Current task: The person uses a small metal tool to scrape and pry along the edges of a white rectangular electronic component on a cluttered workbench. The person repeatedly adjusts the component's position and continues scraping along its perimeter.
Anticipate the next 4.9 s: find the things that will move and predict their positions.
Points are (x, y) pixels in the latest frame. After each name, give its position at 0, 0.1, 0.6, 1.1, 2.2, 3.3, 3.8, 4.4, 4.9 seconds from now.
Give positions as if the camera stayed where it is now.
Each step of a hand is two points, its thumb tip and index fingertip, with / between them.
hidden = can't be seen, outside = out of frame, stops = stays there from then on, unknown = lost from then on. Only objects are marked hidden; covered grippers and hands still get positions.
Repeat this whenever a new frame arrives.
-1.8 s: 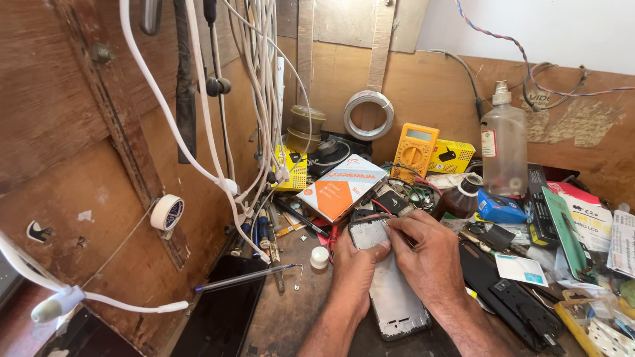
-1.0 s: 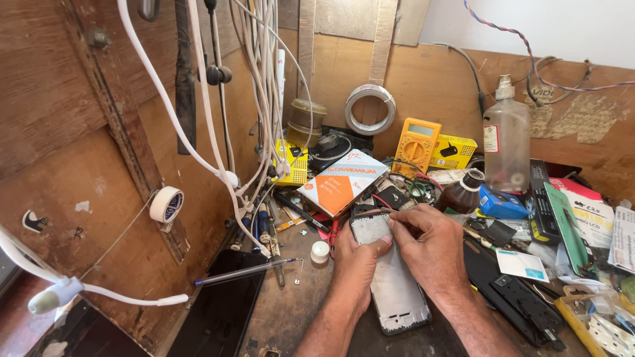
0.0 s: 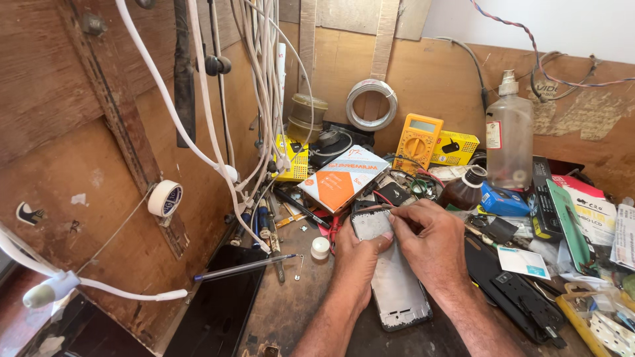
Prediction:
small metal tweezers: (406, 222) (407, 222) (409, 222) (409, 222) (427, 263) (442, 290) (457, 322) (455, 328) (450, 335)
right hand: (395, 218)/(394, 212) (397, 219)/(395, 212) (402, 217)/(400, 210) (401, 217)/(399, 212) (419, 259)/(419, 249) (426, 285)/(432, 283) (446, 321)/(449, 312) (442, 325)/(447, 321) (437, 327)/(437, 318)

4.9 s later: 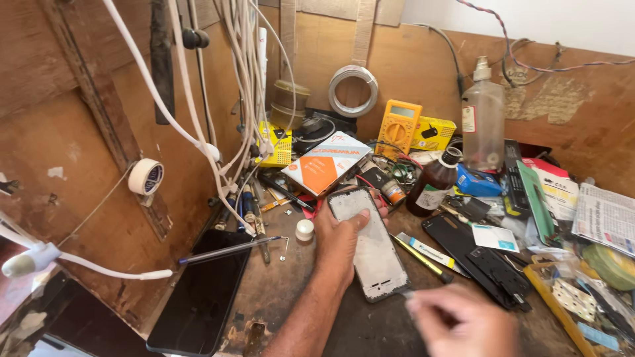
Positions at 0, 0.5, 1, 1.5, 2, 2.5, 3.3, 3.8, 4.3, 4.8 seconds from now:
phone frame with white inner panel: (368, 244) (367, 237) (371, 231) (361, 262) (360, 268) (354, 264) stops
small metal tweezers: (427, 304) (430, 267) (436, 258) (420, 240) (426, 228) (425, 256) (414, 253) (421, 257) stops
left hand: (367, 213)/(366, 190) (368, 209)/(356, 179) (365, 204)/(361, 188) (353, 269)/(340, 233) (376, 308)/(369, 235) (371, 291)/(357, 231) stops
right hand: (415, 298)/(415, 290) (406, 256)/(407, 262) (410, 250)/(412, 257) (396, 239)/(399, 244) (402, 223)/(405, 230) (416, 255)/(416, 246) (405, 251)/(402, 241) (411, 255)/(410, 246) (417, 256)/(417, 248) (412, 255)/(412, 246)

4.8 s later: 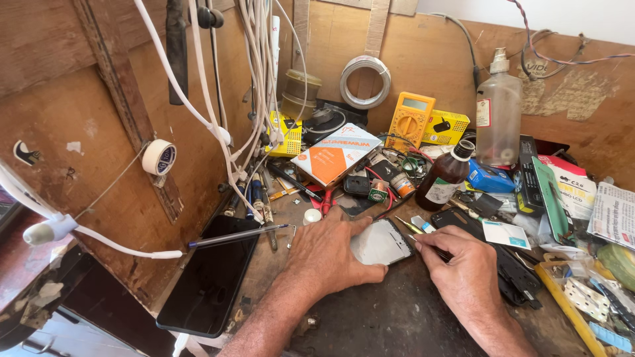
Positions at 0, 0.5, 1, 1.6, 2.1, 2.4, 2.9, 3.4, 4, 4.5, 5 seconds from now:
small metal tweezers: (432, 249) (430, 249) (430, 251) (419, 243) (426, 250) (423, 245) (422, 246) (417, 242) (408, 236) stops
right hand: (421, 246)/(421, 238) (420, 247)/(419, 238) (419, 250)/(418, 240) (412, 240)/(410, 231) (418, 247)/(416, 237) (415, 244)/(413, 234) (415, 244)/(412, 234) (412, 239)/(408, 230) (401, 232)/(399, 223) (391, 237)/(390, 227) (392, 233)/(390, 223)

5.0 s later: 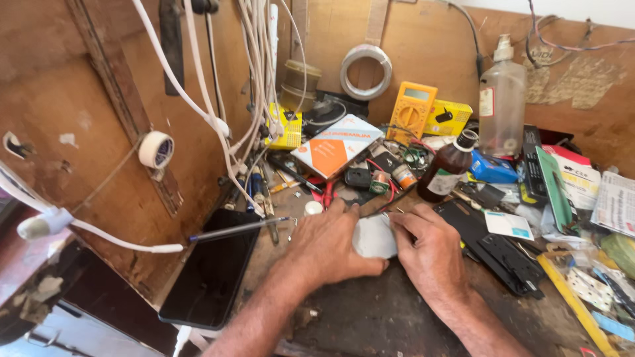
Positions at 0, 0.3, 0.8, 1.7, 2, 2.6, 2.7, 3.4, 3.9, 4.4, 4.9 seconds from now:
small metal tweezers: (404, 231) (403, 234) (385, 236) (396, 230) (397, 231) (397, 233) (397, 232) (414, 233) (430, 246) (439, 259) (442, 259)
right hand: (392, 226)/(390, 216) (392, 228)/(390, 220) (375, 234)/(372, 224) (390, 230)/(387, 220) (385, 234)/(383, 224) (389, 232)/(387, 222) (392, 230)/(389, 220) (408, 228)/(404, 219) (424, 243)/(422, 238) (429, 256)/(427, 247) (432, 257)/(430, 249)

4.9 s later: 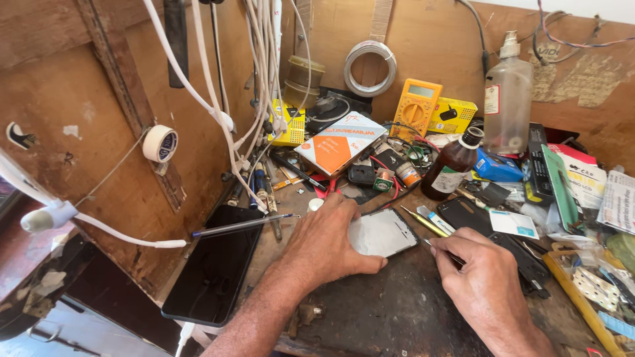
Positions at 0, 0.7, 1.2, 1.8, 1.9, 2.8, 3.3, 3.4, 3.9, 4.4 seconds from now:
phone frame with white inner panel: (366, 240) (366, 246) (375, 228) (371, 228) (373, 229) (370, 228) (372, 222) (373, 218) (373, 224) (374, 223)
small metal tweezers: (447, 254) (465, 255) (468, 255) (442, 261) (437, 261) (431, 263) (427, 243) (432, 244) (421, 235) (419, 229)
left hand: (378, 266)/(354, 214) (381, 248)/(357, 208) (377, 216)/(358, 185) (362, 197)/(340, 176) (362, 197)/(340, 176) (358, 199)/(337, 182) (360, 185)/(340, 168) (358, 189)/(339, 172) (364, 192)/(344, 174) (365, 192)/(345, 175)
right hand: (437, 252)/(435, 244) (450, 245)/(453, 235) (453, 246)/(455, 235) (430, 256)/(430, 244) (424, 258)/(422, 246) (422, 261)/(419, 250) (415, 240)/(412, 230) (420, 242)/(418, 233) (414, 232)/(412, 223) (412, 225)/(410, 216)

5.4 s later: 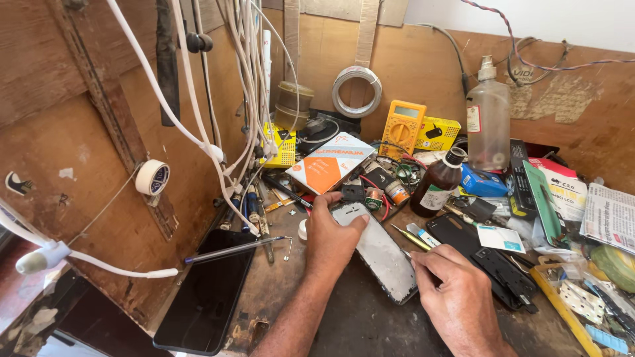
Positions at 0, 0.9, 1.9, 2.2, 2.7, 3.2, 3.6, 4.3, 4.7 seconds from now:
small metal tweezers: (426, 268) (412, 248) (409, 249) (394, 232) (411, 240) (412, 248) (413, 251) stops
left hand: (366, 212)/(337, 191) (364, 219)/(352, 202) stops
right hand: (418, 265)/(415, 256) (404, 245)/(402, 238) (400, 244)/(397, 236) (387, 228)/(386, 222) (401, 238)/(399, 228) (404, 247)/(402, 237) stops

